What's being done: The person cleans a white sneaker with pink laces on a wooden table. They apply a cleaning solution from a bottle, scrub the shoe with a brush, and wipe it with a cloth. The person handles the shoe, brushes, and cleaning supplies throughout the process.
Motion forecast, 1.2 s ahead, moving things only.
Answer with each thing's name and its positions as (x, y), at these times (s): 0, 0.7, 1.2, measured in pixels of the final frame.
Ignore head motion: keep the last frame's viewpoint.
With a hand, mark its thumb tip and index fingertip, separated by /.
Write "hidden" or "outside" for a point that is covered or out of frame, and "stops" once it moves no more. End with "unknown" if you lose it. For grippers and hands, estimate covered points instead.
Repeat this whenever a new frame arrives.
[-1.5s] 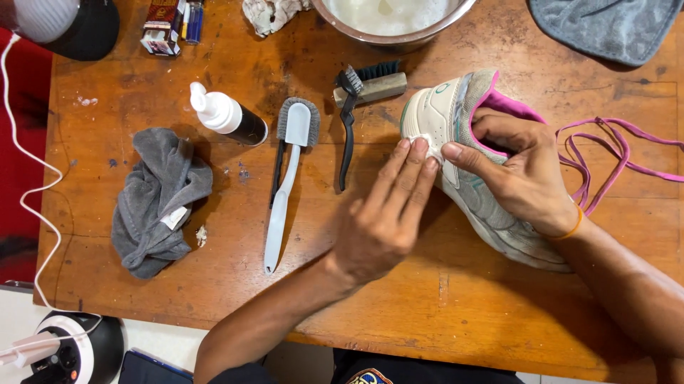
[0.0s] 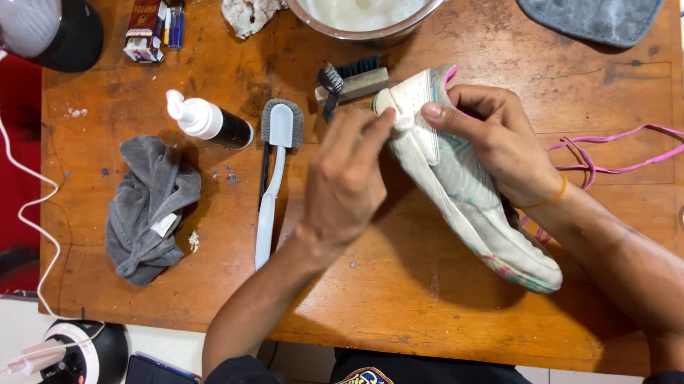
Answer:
small white cleaning wipe: (402, 123) (398, 85) (419, 128)
left hand: (375, 130)/(390, 111) (383, 101)/(394, 77) (391, 146)/(410, 121)
right hand: (422, 114)/(448, 136) (430, 100)/(447, 118) (425, 100)/(450, 125)

